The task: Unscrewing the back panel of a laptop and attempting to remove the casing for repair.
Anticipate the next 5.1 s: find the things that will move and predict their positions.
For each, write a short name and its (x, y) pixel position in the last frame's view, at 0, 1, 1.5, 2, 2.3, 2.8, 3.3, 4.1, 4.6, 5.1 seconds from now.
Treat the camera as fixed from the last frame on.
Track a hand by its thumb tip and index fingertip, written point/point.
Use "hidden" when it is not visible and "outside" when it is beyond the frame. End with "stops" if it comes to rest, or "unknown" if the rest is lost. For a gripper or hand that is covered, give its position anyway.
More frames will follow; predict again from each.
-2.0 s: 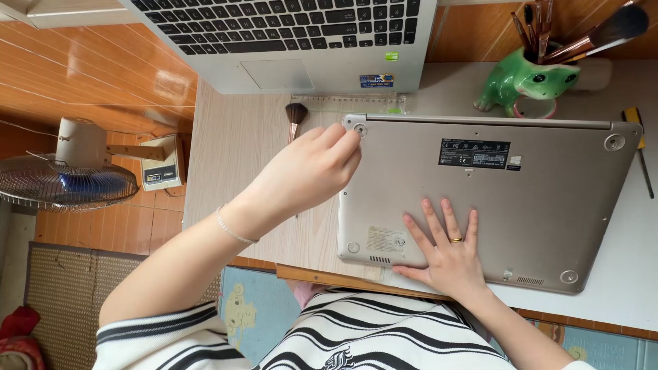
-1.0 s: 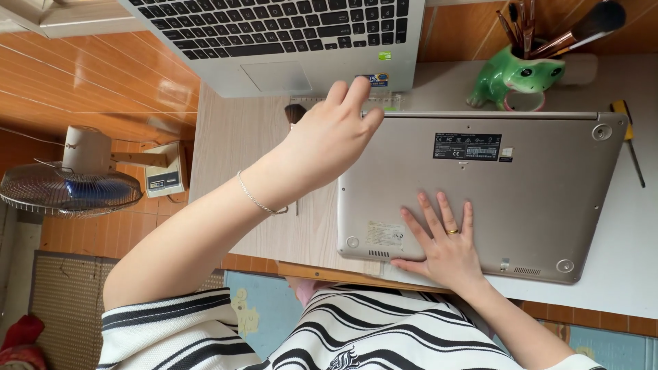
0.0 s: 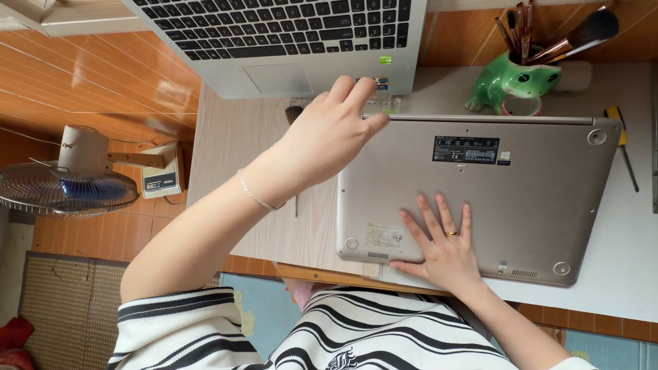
red and yellow screwdriver: hidden hidden hidden hidden hidden hidden (314, 162) (311, 178) stops
left hand: (360, 129)/(372, 119) (366, 132)/(348, 123) (354, 125)/(351, 124) (365, 131)/(345, 119) (358, 125)/(336, 126) (336, 110)/(310, 128) (321, 168)/(316, 163) (351, 135)/(354, 131) (349, 135)/(348, 135) (340, 140)/(341, 132)

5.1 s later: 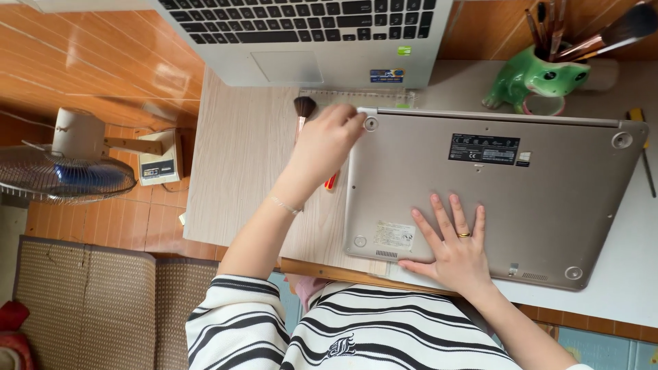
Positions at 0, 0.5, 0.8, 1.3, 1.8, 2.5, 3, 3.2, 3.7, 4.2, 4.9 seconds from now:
black curved tweezers: (324, 203) (324, 203) (291, 175) (295, 177) (329, 149) (352, 133) (348, 136) (337, 138) (509, 74) (540, 85) (522, 91)
left hand: (356, 132)/(357, 124) (312, 195)/(310, 172) (308, 193)/(313, 172) (309, 172)/(309, 167) (345, 151)/(345, 138) (364, 136)/(360, 126) (360, 137)/(359, 128) (354, 138)/(354, 128) (527, 94)/(524, 90) (543, 104)/(511, 108) (527, 104)/(528, 99)

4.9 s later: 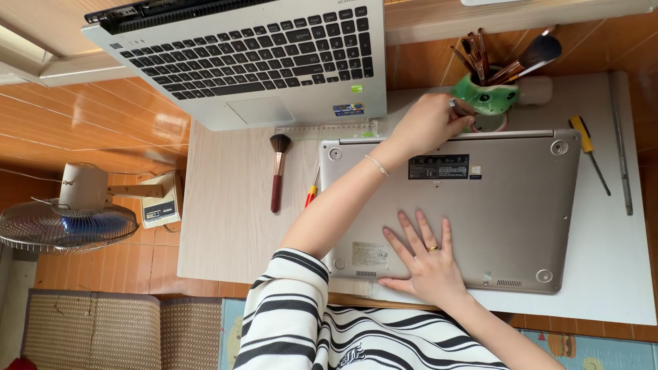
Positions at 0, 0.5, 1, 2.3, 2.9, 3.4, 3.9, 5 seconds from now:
red and yellow screwdriver: (314, 188) (314, 188) (314, 188) (298, 233) (294, 231) (311, 220) (323, 218) (304, 226)
black curved tweezers: (459, 109) (428, 106) (297, 200) (284, 202) stops
left hand: (472, 119)/(473, 114) (446, 113)/(447, 105) (294, 207)/(301, 190) (299, 242)/(296, 234) (289, 245)/(297, 226) (296, 245)/(300, 226) (313, 252)/(318, 226) (297, 252)/(307, 229)

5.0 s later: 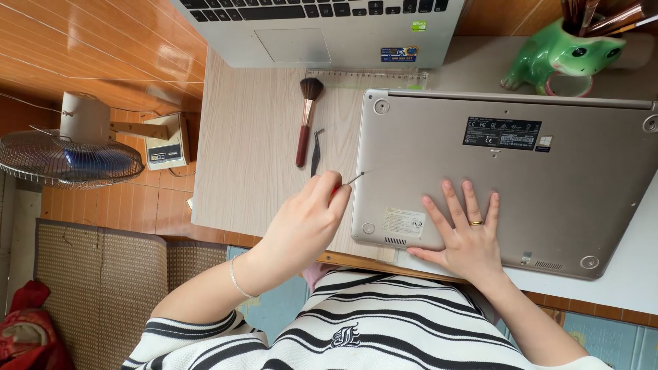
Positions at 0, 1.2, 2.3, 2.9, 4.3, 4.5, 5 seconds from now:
red and yellow screwdriver: (342, 186) hidden (362, 174) hidden (363, 172) (356, 180) (358, 172)
left hand: (329, 213)/(343, 189) (364, 195)/(354, 173) (360, 192)/(341, 193) (349, 196)/(356, 175) (357, 183)/(341, 187) (355, 190)/(367, 174) (355, 183)/(335, 184)

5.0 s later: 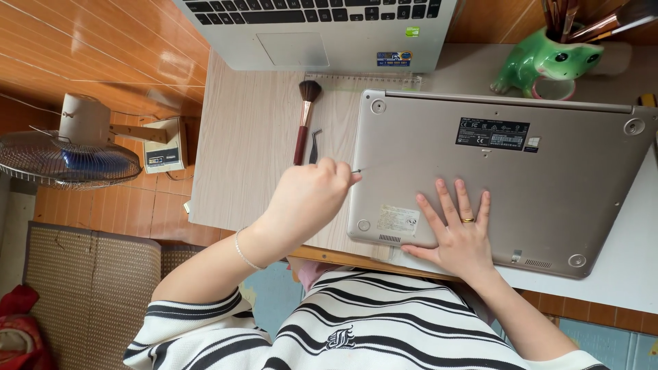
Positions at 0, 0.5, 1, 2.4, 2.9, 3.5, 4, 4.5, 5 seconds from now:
red and yellow screwdriver: (353, 173) (341, 177) (340, 172) (321, 188) (323, 187) (322, 187) (319, 185) (352, 179) (349, 181)
left hand: (350, 184)/(331, 185) (346, 187)/(359, 171) (337, 171)/(309, 190) (310, 203)/(323, 184) (313, 203)/(327, 184) (311, 204)/(326, 184) (317, 196)/(324, 180) (345, 203)/(338, 189) (344, 198)/(358, 178)

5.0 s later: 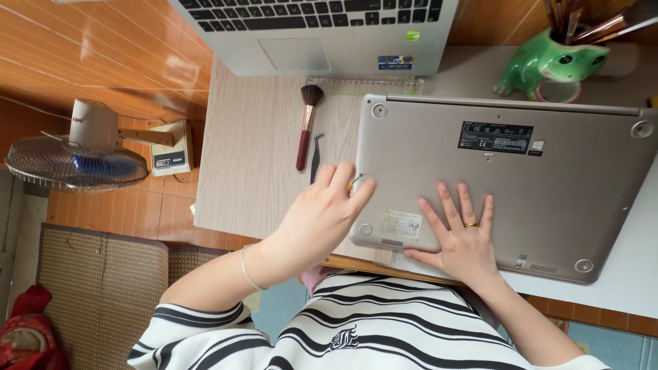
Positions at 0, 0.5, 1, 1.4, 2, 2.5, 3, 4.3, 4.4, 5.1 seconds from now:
red and yellow screwdriver: (351, 185) (354, 179) (338, 185) (338, 181) (346, 167) (343, 168) (343, 168) (313, 179) (315, 199) (317, 198)
left hand: (346, 202)/(360, 182) (351, 197)/(342, 191) (353, 184)/(346, 173) (338, 182)/(315, 196) (346, 175)/(340, 173) (322, 166)/(311, 155) (321, 167)/(313, 160) (308, 189)/(306, 180) (313, 205)/(310, 201) (315, 203)/(311, 198)

